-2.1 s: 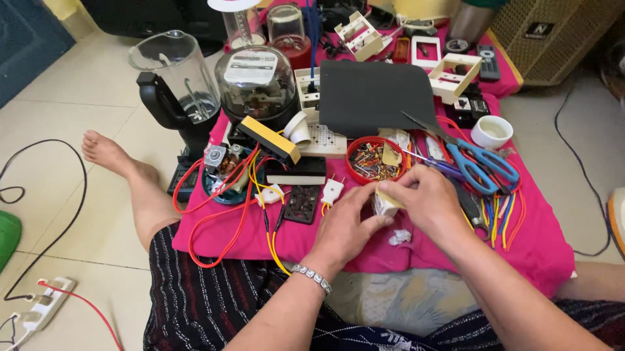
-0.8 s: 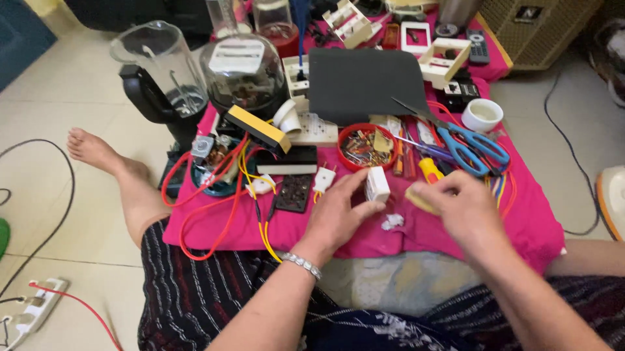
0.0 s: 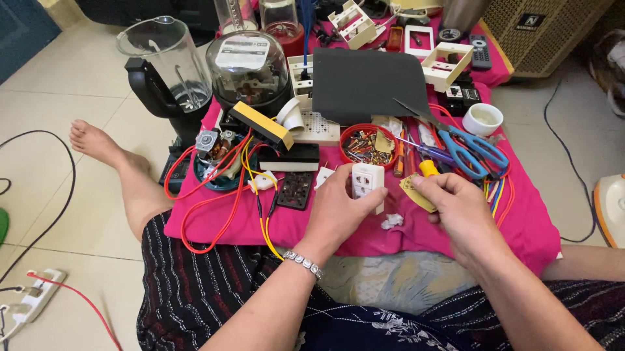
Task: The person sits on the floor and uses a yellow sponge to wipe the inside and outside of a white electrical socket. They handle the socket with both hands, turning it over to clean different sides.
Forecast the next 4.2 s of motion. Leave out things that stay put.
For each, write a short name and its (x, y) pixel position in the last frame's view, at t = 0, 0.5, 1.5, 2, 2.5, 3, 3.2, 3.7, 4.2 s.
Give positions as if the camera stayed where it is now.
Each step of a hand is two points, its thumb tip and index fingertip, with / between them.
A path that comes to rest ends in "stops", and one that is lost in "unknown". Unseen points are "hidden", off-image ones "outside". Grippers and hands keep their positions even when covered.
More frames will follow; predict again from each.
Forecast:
white electrical socket: (368, 184) (366, 180) (375, 184) (375, 186) (367, 181) (369, 181) (372, 180) (375, 179) (382, 180)
thin yellow sponge pad: (417, 193) (418, 191) (414, 190) (401, 185) (382, 174) (380, 179) (397, 169) (388, 172) (397, 173)
left hand: (386, 195)/(362, 173) (384, 198)/(359, 165) (386, 202)/(369, 167) (388, 203)/(373, 167) (384, 195)/(362, 163) (381, 198)/(366, 162) (382, 199)/(363, 160) (385, 198)/(369, 161) (388, 202)/(376, 161)
right hand: (410, 178)/(416, 190) (411, 176)/(418, 187) (409, 176)/(415, 187) (400, 175)/(404, 177) (381, 163)/(378, 172) (378, 169)/(379, 179) (391, 160)/(394, 171) (380, 167)/(382, 176) (394, 169)/(396, 176)

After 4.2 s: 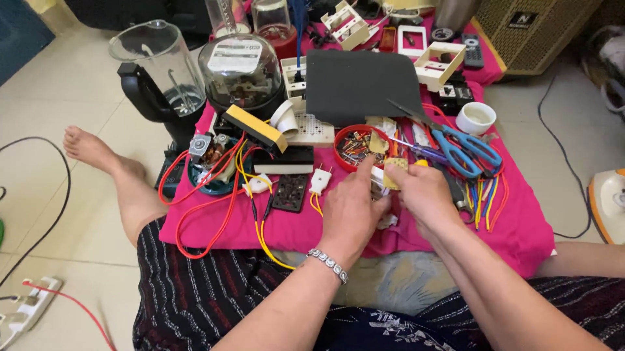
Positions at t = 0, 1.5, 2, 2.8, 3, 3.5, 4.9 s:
white electrical socket: (379, 180) (375, 177) (375, 178) (353, 172) (355, 154) (366, 174) (370, 186)
thin yellow sponge pad: (394, 173) (393, 172) (401, 167) (424, 161) (425, 161) (405, 170) (380, 180)
left hand: (385, 202)/(372, 161) (384, 195)/(367, 157) (381, 197)/(365, 156) (366, 184)/(341, 148) (333, 145)/(352, 154) (344, 163)/(369, 183) (377, 204)/(367, 165)
right hand: (391, 169)/(393, 176) (385, 168)/(390, 181) (390, 160)/(395, 170) (420, 156)/(426, 161) (419, 154)/(425, 164) (395, 160)/(395, 164) (374, 177)/(386, 169)

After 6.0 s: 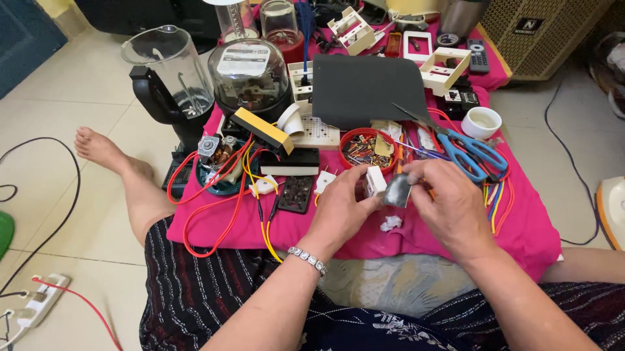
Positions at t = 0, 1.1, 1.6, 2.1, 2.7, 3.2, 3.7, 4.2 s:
thin yellow sponge pad: (397, 191) (385, 176) (391, 170) (384, 183) (381, 179) (380, 180) (385, 184) (380, 175)
right hand: (415, 184)/(409, 186) (371, 169)/(394, 163) (393, 165)/(394, 173) (378, 175)/(392, 184) (374, 170)/(391, 175) (372, 173)/(388, 178) (377, 180)/(397, 187) (374, 166)/(389, 170)

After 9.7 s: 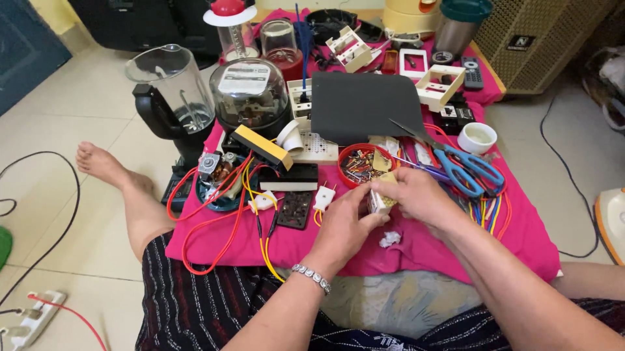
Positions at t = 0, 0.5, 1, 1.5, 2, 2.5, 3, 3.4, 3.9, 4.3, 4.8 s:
thin yellow sponge pad: (387, 190) (391, 186) (390, 187) (391, 193) (387, 190) (388, 187) (386, 189) (388, 193) (389, 191) (402, 192) (395, 206)
right hand: (376, 184)/(380, 187) (375, 179)/(384, 190) (379, 179)/(389, 190) (382, 181)/(383, 183) (375, 183)/(382, 189) (375, 180)/(382, 185) (375, 180)/(379, 183) (380, 183)/(381, 186) (378, 181)/(381, 185) (399, 184)/(397, 184) (386, 204)/(394, 197)

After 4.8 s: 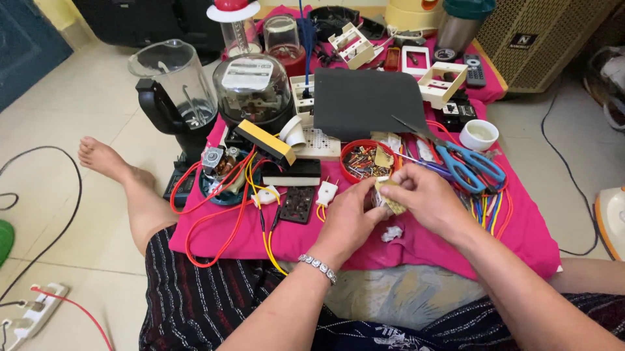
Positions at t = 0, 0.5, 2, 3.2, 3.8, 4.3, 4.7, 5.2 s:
white electrical socket: (382, 193) (380, 189) (384, 191) (383, 189) (383, 196) (377, 183) stops
thin yellow sponge pad: (393, 198) (392, 199) (389, 181) (398, 188) (388, 189) (390, 194) (388, 201) (393, 194)
left hand: (384, 215)/(376, 182) (382, 211)/(374, 180) (388, 213)/(377, 178) (387, 214)/(375, 181) (390, 216)/(378, 181) (380, 206)/(371, 175) (376, 203)/(368, 172) (380, 206)/(370, 174)
right hand: (384, 196)/(392, 189) (382, 198)/(390, 193) (383, 177)/(393, 175) (392, 179)/(398, 184) (381, 179)/(389, 179) (381, 189)/(391, 188) (380, 193)/(391, 195) (384, 187)/(393, 187)

